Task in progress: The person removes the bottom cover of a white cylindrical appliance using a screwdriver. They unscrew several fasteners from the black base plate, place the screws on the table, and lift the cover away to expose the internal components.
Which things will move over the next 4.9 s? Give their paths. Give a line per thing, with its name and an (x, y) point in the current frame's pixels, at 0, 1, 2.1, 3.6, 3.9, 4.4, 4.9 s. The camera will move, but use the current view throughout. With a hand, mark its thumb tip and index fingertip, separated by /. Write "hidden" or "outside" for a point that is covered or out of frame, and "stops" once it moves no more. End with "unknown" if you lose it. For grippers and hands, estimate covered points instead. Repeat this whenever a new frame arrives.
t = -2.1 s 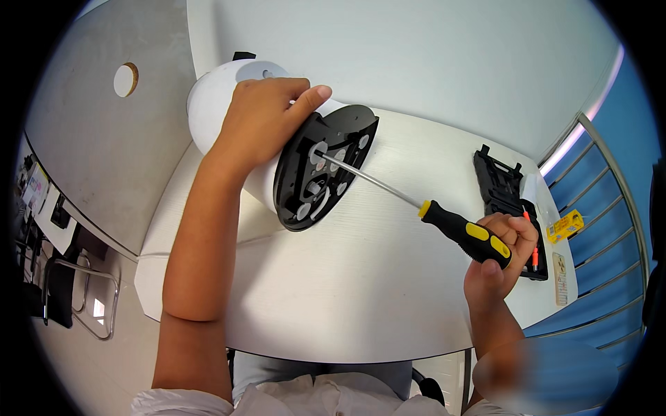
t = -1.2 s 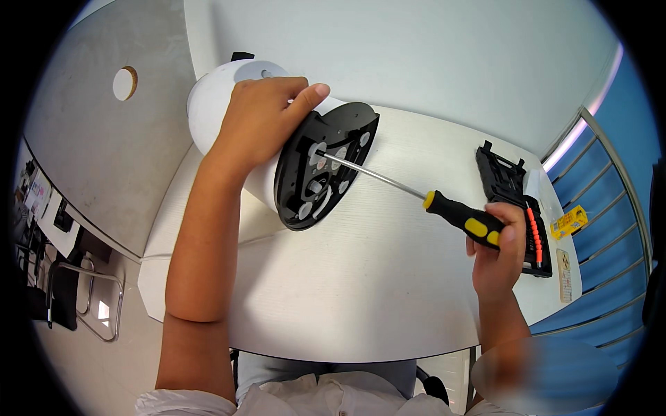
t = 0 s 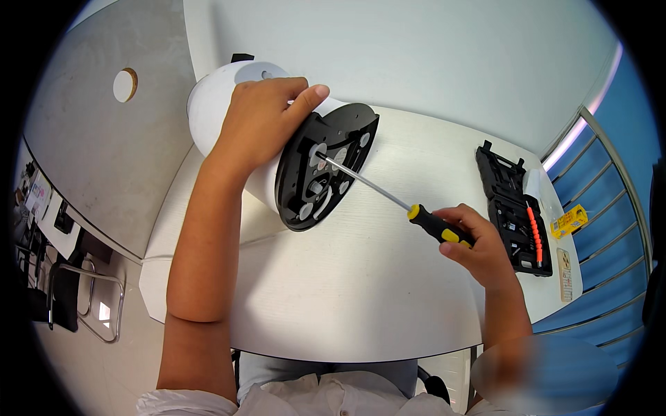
white appliance with black base: (295, 156) (281, 175) (297, 158) (303, 156) stops
black and yellow screwdriver: (414, 212) (411, 220) (460, 207) (421, 186) (422, 182) (415, 186) (422, 186)
translucent suction cup foot: (317, 154) (311, 171) (400, 183) (418, 177) stops
left hand: (324, 89)/(301, 110) (315, 137)/(336, 117) (336, 114)/(328, 111) (292, 134)/(295, 131) (288, 149)/(288, 136) (283, 161)/(288, 137) (278, 169)/(292, 141)
right hand: (438, 247)/(437, 220) (439, 246)/(434, 233) (485, 220)/(484, 223) (447, 206)/(442, 200) (443, 211)/(446, 191) (438, 210)/(438, 208) (451, 215)/(450, 198)

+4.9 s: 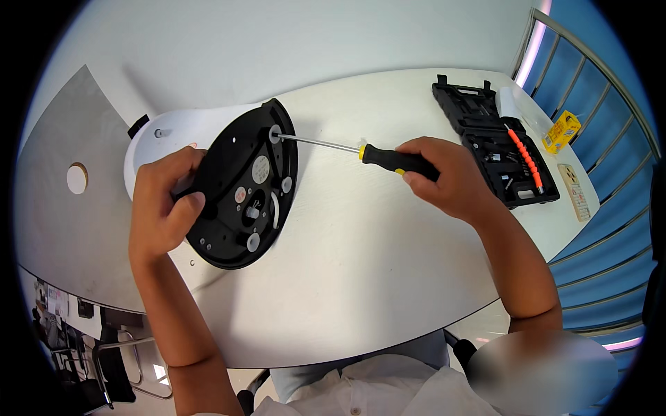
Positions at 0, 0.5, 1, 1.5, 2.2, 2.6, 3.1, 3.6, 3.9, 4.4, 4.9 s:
black and yellow screwdriver: (363, 153) (381, 164) (380, 170) (375, 157) (378, 151) (375, 156) (376, 145) (376, 155) (377, 141) (377, 149) (377, 150)
left hand: (194, 204)/(205, 169) (196, 219)/(202, 183) (194, 217)/(205, 175) (198, 213)/(208, 175) (199, 211)/(207, 177) (197, 210)/(209, 176) stops
right hand: (407, 172)/(401, 154) (416, 176)/(419, 186) (402, 189)/(404, 186) (403, 177)/(408, 154) (410, 172)/(418, 148) (414, 176)/(411, 173) (413, 169)/(412, 140) (412, 165)/(420, 181) (410, 166)/(422, 142) (420, 171)/(417, 149) (418, 169)/(416, 156)

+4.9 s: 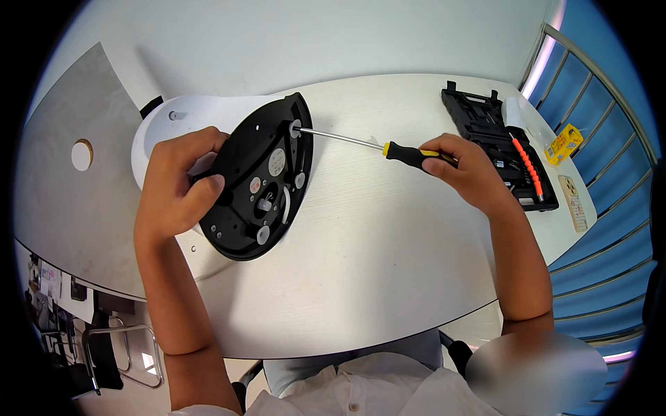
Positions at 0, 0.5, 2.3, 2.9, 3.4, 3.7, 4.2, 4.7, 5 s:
black and yellow screwdriver: (387, 149) (385, 152) (390, 150) (386, 152) (385, 152) (385, 152) (391, 154) (347, 125) (295, 107)
right hand: (426, 170)/(424, 157) (413, 185)/(422, 164) (418, 178)/(426, 159) (415, 179)/(421, 160) (413, 180)/(421, 154) (416, 171)/(420, 163) (422, 169)/(427, 162) (343, 166)/(346, 153) (289, 142)/(303, 126)

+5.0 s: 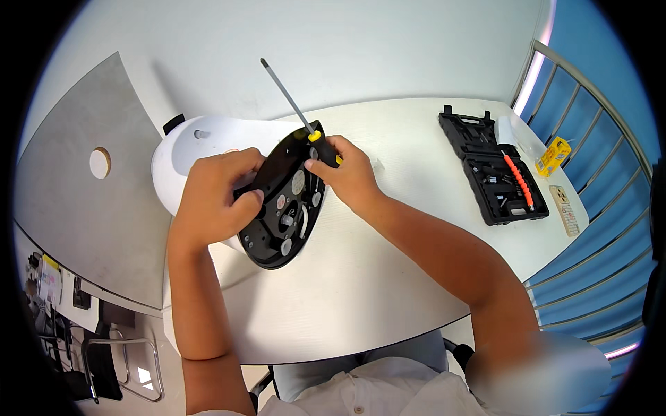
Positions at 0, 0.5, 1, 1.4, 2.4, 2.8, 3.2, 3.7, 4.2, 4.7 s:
black and yellow screwdriver: (312, 132) (322, 127) (351, 126) (396, 139) (406, 199) (388, 210) (387, 209) (378, 220) (374, 210) (371, 215)
translucent suction cup foot: (314, 154) (319, 153) (336, 153) (399, 160) stops
left hand: (255, 199)/(254, 179) (257, 200)/(253, 181) (256, 199)/(253, 181) (253, 197)/(254, 179) (256, 173)/(258, 158) (250, 178)/(250, 168) (249, 180)/(249, 169) (249, 180)/(256, 168) (242, 180)/(252, 166) (241, 181)/(251, 168)
right hand: (308, 164)/(318, 149) (317, 159)/(323, 150) (339, 156)/(339, 147) (399, 162)/(404, 157) (436, 207)/(428, 201) (420, 220)/(414, 214) (418, 219)/(413, 213) (406, 240)/(402, 223) (396, 221)/(395, 214) (396, 225)/(402, 229)

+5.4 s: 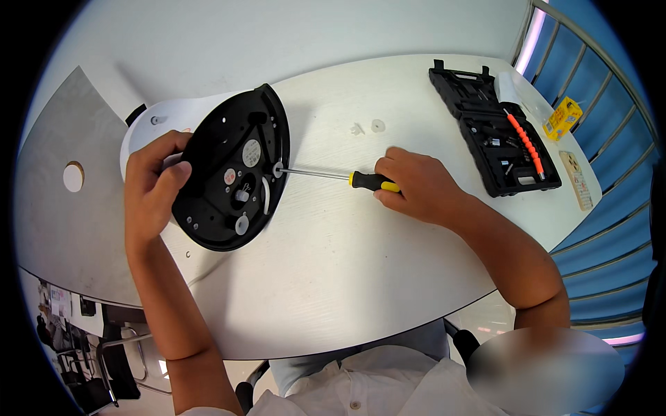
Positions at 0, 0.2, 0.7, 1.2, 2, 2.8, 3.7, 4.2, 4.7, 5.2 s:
right hand: (380, 193)/(390, 181) (377, 190)/(392, 196) (377, 188)/(389, 180) (379, 191)/(391, 183) (393, 201)/(394, 185) (379, 195)/(394, 184) (392, 192)/(396, 181) (382, 191)/(397, 188) (381, 189)/(397, 180) (384, 184)/(392, 171)

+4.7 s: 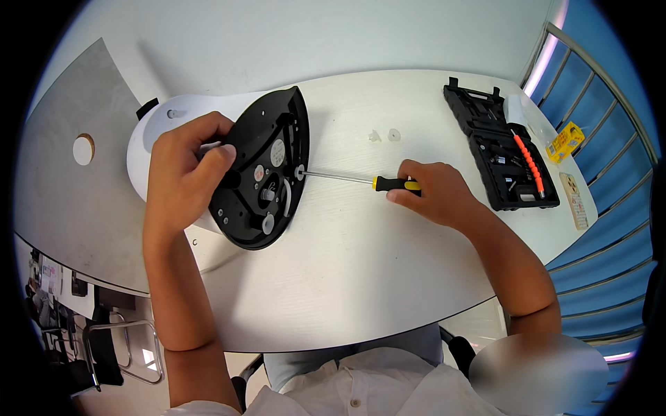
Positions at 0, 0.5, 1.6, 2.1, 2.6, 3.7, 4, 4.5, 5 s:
right hand: (394, 196)/(409, 188) (397, 191)/(406, 179) (402, 202)/(410, 189) (403, 193)/(409, 183) (402, 199)/(401, 178) (400, 194)/(411, 191) (399, 194)/(412, 188) (397, 195)/(410, 187) (398, 192)/(406, 174)

